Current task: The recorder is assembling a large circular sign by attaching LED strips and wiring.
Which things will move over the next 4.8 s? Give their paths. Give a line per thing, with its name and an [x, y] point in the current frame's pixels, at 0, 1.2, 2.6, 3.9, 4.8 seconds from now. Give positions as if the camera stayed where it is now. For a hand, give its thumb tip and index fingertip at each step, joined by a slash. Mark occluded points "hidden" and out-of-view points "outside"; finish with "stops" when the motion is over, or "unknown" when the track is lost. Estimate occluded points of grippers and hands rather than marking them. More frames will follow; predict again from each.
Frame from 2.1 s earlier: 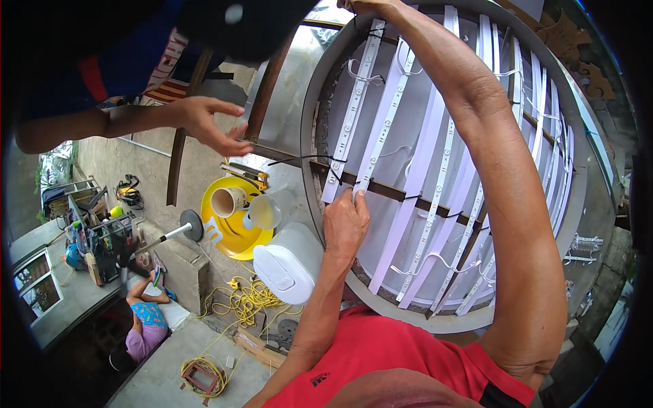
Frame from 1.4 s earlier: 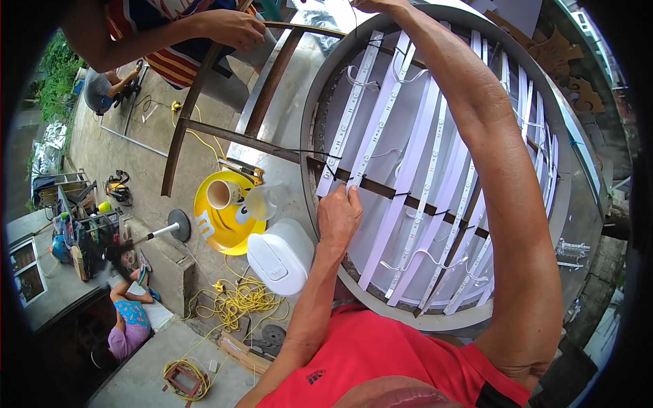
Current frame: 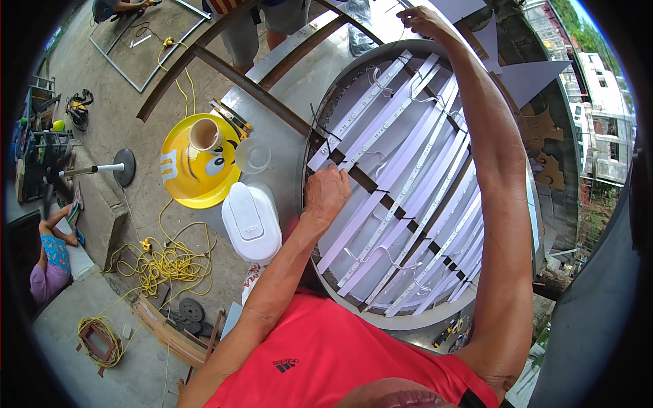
black zip tie: hidden hidden [524, 306] [402, 181] [391, 179]
white LED strip: [386, 124] [395, 119] [375, 115] [377, 129] [399, 152]
left hand: [345, 171]/[334, 177] [348, 171]/[337, 179] [338, 159]/[322, 159] [347, 166]/[336, 168] [391, 187]/[389, 166]
right hand: [404, 18]/[402, 17] outside [514, 311]/[510, 310] [419, 193]/[415, 187] [415, 176]/[408, 173]

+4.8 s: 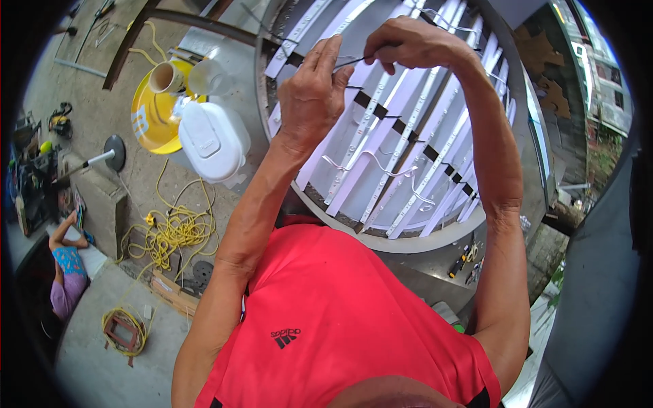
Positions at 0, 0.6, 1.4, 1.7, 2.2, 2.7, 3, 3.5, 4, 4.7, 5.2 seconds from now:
black zip tie: [352, 61] [463, 109] [324, 22] [320, 38] [315, 61] [310, 61] [306, 62] [313, 83] [316, 62] stops
white LED strip: [349, 18] [349, 18] [334, 37] [334, 42] [340, 44] [328, 50] [328, 52] [329, 36] stops
left hand: [350, 67]/[341, 43] [377, 121]/[378, 112] [324, 113]/[312, 100] [314, 102]/[309, 96] [325, 95]/[319, 97] [317, 96]/[307, 98] [319, 83]/[318, 87] [321, 93]/[329, 95] [315, 74]/[320, 75] [316, 79]/[319, 79] [317, 79]/[319, 79]
right hand: [381, 55]/[374, 57] [400, 113]/[393, 112] outside outside [331, 18]/[335, 19] [320, 27]/[320, 28] [314, 37]/[311, 38] [315, 35]/[312, 35] [324, 63]/[326, 62] [324, 54]/[325, 58] [325, 55]/[326, 57]

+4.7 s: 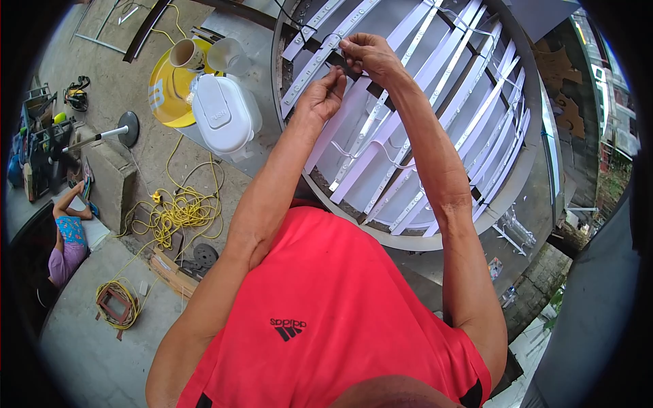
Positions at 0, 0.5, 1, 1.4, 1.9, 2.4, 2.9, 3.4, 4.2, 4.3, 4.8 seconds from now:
right hand: [341, 43]/[341, 47] [342, 44]/[343, 46] [342, 45]/[346, 44] [345, 49]/[344, 44] [351, 47]/[345, 54] [341, 53]/[342, 57] [348, 58]/[348, 59] [359, 72]/[354, 64] [351, 79]/[356, 77] stops

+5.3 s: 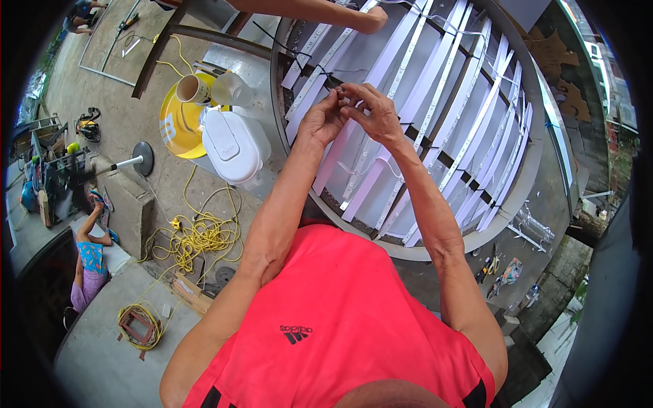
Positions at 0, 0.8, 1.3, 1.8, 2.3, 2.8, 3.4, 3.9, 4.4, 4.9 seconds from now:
black zip tie: [328, 76] [328, 74] [329, 74] [327, 73] [317, 80] [307, 79] [314, 85] [323, 89] [320, 89] [318, 91]
white LED strip: [337, 47] [334, 45] [325, 63] [330, 51] [330, 49] [325, 46] [338, 47] stops
left hand: [333, 91]/[338, 90] [314, 93]/[306, 84] [312, 91]/[306, 81] [311, 98]/[305, 79] [316, 97]/[302, 78] [317, 93]/[299, 66] [316, 95]/[314, 74] [322, 124]/[319, 105] [332, 115]/[323, 96] [331, 104]/[324, 104]
right hand: [347, 107]/[346, 85] [341, 90]/[339, 85] [341, 86]/[341, 81] [340, 88]/[340, 83] [331, 105]/[333, 98] [322, 109]/[322, 104] [342, 105]/[331, 95] [350, 68]/[348, 68] [353, 68]/[345, 64] [349, 48]/[347, 45]

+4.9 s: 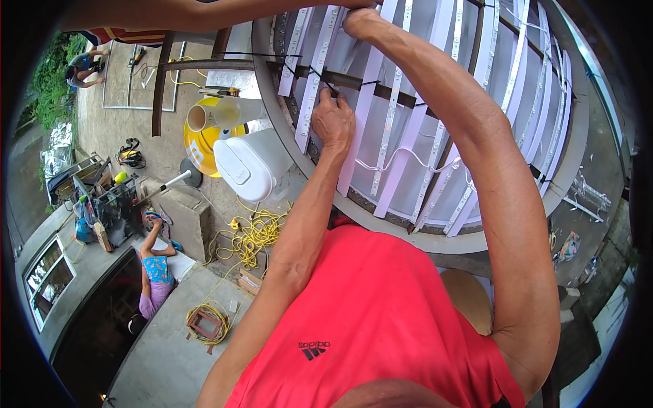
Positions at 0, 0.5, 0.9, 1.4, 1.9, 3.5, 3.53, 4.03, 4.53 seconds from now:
white LED strip: [325, 43] [325, 43] [333, 28] [336, 23] [333, 21] [311, 40] [311, 42] [311, 43] [318, 40]
left hand: [342, 95]/[335, 96] [339, 99]/[335, 98] [317, 98]/[304, 79] [332, 108]/[314, 78] [333, 103]/[325, 87] [326, 93]/[312, 94] [326, 94]/[312, 95] [320, 98]/[310, 92] [327, 94]/[308, 87]
right hand: [349, 28]/[347, 24] [347, 30]/[342, 30] [348, 55]/[350, 57] [343, 70]/[339, 72] [339, 46]/[339, 36] [326, 29]/[325, 24] [325, 30]/[325, 25] [326, 32]/[335, 21] [326, 127]/[322, 116]

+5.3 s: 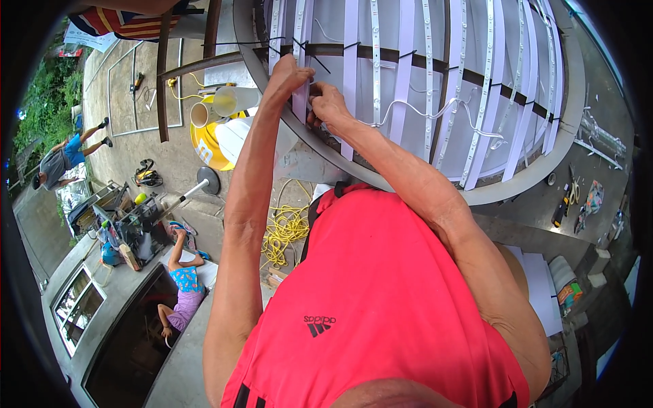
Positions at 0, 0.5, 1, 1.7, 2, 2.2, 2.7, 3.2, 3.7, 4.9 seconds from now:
black zip tie: [311, 55] [311, 55] [307, 55] [287, 50] [293, 56] [297, 57] [303, 59] [309, 64] [302, 63] [297, 56]
white LED strip: [300, 16] [297, 16] [305, 8] [306, 6] [302, 9] [301, 14] [306, 12] [303, 11] [302, 13] outside
left hand: [315, 71]/[301, 71] [314, 68]/[295, 66] [320, 67]/[301, 65] [317, 62]/[305, 61] [318, 67]/[317, 70] [313, 65]/[317, 66] [323, 82]/[318, 63] [318, 73]/[318, 65] [311, 70]/[316, 64] [308, 71]/[314, 64]
right hand: [312, 98]/[308, 92] [314, 103]/[310, 93] [323, 78]/[321, 66] [310, 53]/[299, 42] [313, 53]/[300, 45] [315, 52]/[299, 46] [317, 54]/[316, 44] [306, 54]/[312, 51] [306, 54]/[312, 54] [305, 62]/[308, 55]

